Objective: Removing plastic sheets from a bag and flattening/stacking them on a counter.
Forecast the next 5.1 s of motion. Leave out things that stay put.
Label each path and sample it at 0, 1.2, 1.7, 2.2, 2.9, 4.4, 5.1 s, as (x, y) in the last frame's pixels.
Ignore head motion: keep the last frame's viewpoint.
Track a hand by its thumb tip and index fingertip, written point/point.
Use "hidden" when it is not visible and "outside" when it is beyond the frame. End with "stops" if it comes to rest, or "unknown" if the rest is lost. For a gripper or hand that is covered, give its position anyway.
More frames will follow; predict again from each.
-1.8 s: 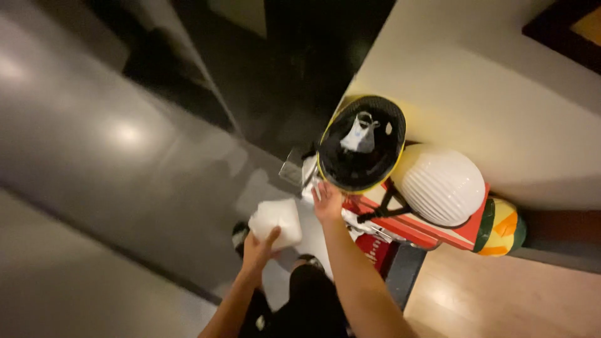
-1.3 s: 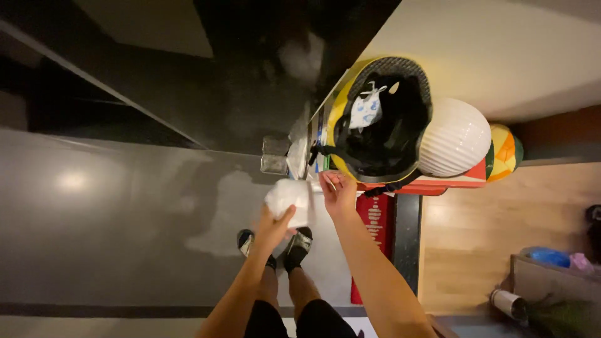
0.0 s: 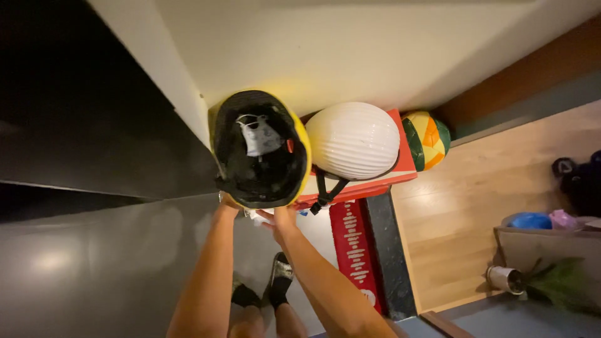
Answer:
left hand: (248, 185)/(246, 175) outside outside outside outside outside outside
right hand: (275, 189)/(276, 191) outside outside outside outside outside outside

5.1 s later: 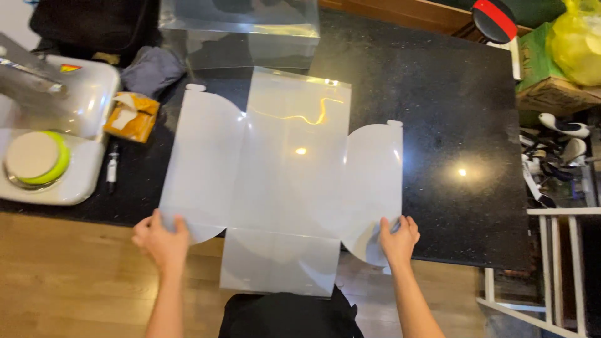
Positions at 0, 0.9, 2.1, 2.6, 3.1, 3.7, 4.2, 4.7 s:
clear plastic box sheet with flaps: (289, 178) (303, 170) (300, 181) (297, 178) (301, 170) (302, 176) (304, 178) (308, 179)
left hand: (179, 220)/(161, 213) (212, 200)/(185, 191) (269, 210)/(275, 181) (314, 164)/(305, 144) (260, 150)/(246, 143) (201, 198)/(187, 192) (271, 155)/(256, 138) (302, 155)/(274, 122)
right hand: (385, 221)/(402, 217) (401, 202)/(408, 199) (313, 158)/(347, 129) (315, 159)/(343, 135) (316, 199)/(341, 169) (343, 168)/(350, 175) (343, 171)/(353, 174) (345, 174)/(355, 181)

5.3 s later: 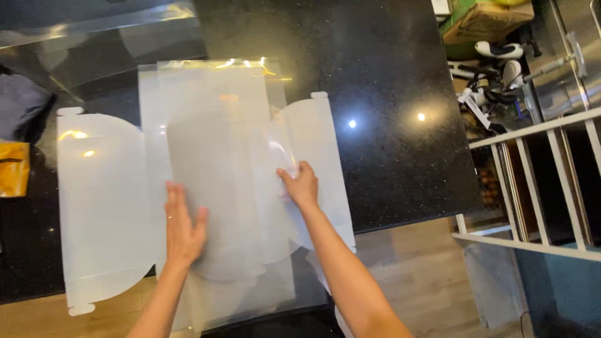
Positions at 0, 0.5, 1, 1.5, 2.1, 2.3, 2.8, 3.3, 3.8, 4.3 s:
clear plastic box sheet with flaps: (230, 192) (384, 102) (421, 141) stops
clear plastic box sheet with flaps: hidden (202, 196) (202, 196) (218, 196) (227, 208) (234, 213) (232, 223) (219, 219) (227, 211) (248, 195)
left hand: (205, 211)/(178, 187) (136, 230)/(73, 249) (124, 260)/(58, 284) (116, 235)/(62, 249) (105, 235)/(65, 229) (120, 236)/(90, 229) (285, 195)/(284, 191) (304, 181)/(302, 180) (262, 172)/(257, 178) (244, 176)/(241, 188)
right hand: (284, 170)/(299, 170) (417, 82)/(434, 74) (407, 72)/(407, 70) (319, 177)/(341, 173) (335, 187)/(347, 178) (327, 198)/(341, 180) (295, 228)/(314, 197) (291, 225)/(309, 193) (292, 202)/(309, 182) (268, 159)/(287, 137)

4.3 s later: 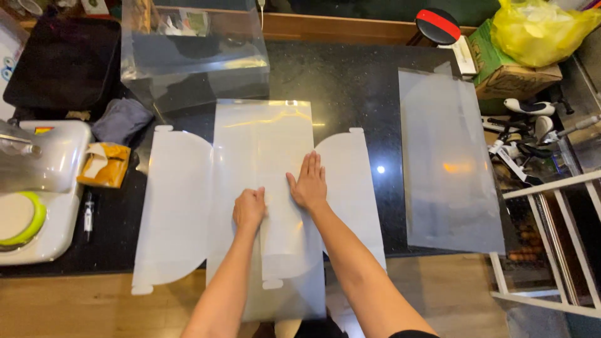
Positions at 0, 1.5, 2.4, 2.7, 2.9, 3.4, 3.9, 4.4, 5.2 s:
clear plastic box sheet with flaps: (265, 207) (281, 226) (280, 214) (271, 208) (275, 202) (443, 189) (436, 180) (431, 177) (417, 164)
left hand: (263, 188)/(259, 198) (175, 251)/(154, 245) (278, 188)/(244, 153) (270, 210)/(244, 178) (258, 235)/(236, 208) (339, 170)/(345, 179) (396, 178)/(380, 180) (384, 175)/(368, 168) (374, 180)/(363, 186)
right hand: (287, 174)/(309, 154) (332, 207)/(337, 209) (326, 217)/(333, 217) (324, 209)/(332, 210) (327, 204)/(336, 204) (481, 201)/(484, 190) (446, 186)/(453, 183) (443, 179)/(458, 182) (434, 160)/(461, 171)

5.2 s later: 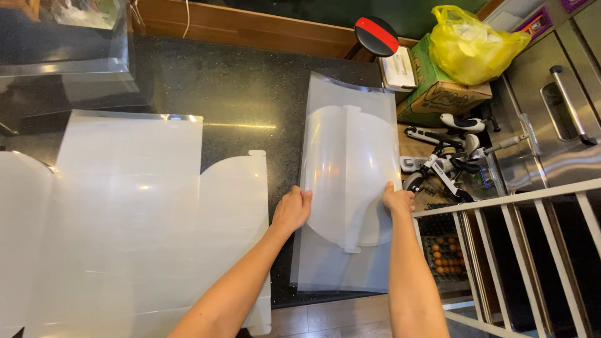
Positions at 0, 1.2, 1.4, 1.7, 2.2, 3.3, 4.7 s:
clear plastic box sheet with flaps: (349, 180) (440, 226) stops
clear plastic box sheet with flaps: (124, 225) (124, 225) (234, 250) (218, 266) (202, 267) (213, 258) (236, 212)
left hand: (310, 192)/(300, 196) (144, 242)/(116, 229) (144, 234)/(122, 223) (133, 238)/(114, 229) (168, 239)/(156, 213) (203, 219)/(184, 193) (213, 227)/(194, 204)
right hand: (388, 183)/(414, 198) (399, 249)/(422, 240) (351, 248)/(375, 245) (350, 246)/(370, 248) (352, 252)/(372, 250) (331, 257)/(375, 252) (264, 222)/(292, 203)

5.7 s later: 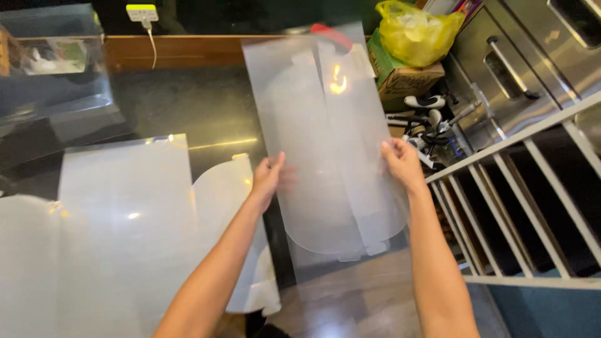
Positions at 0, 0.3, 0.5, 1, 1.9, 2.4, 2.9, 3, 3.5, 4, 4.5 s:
clear plastic box sheet with flaps: (329, 160) (328, 176) (326, 169) (334, 172) (400, 166) stops
clear plastic box sheet with flaps: (129, 246) (129, 246) (129, 246) (129, 246) (204, 225) (200, 237) (207, 245) (211, 243) (217, 232) (208, 224) (228, 211)
left hand: (280, 156)/(282, 163) (304, 169)/(286, 168) (304, 162)/(281, 162) (289, 162)/(274, 150) (129, 253)/(93, 255) (114, 256)/(85, 250) (102, 269)/(93, 273) (108, 268)/(100, 271) (138, 225)/(159, 221) (228, 218)/(191, 172) (210, 227)/(190, 203)
right hand: (380, 149)/(380, 148) (362, 172)/(366, 176) (358, 166)/(364, 175) (380, 158)/(389, 164) (315, 197)/(332, 189) (320, 200)/(336, 194) (314, 217)/(340, 200) (314, 218)/(344, 202) (323, 218)/(352, 206) (312, 222)/(312, 199) (245, 192)/(277, 161)

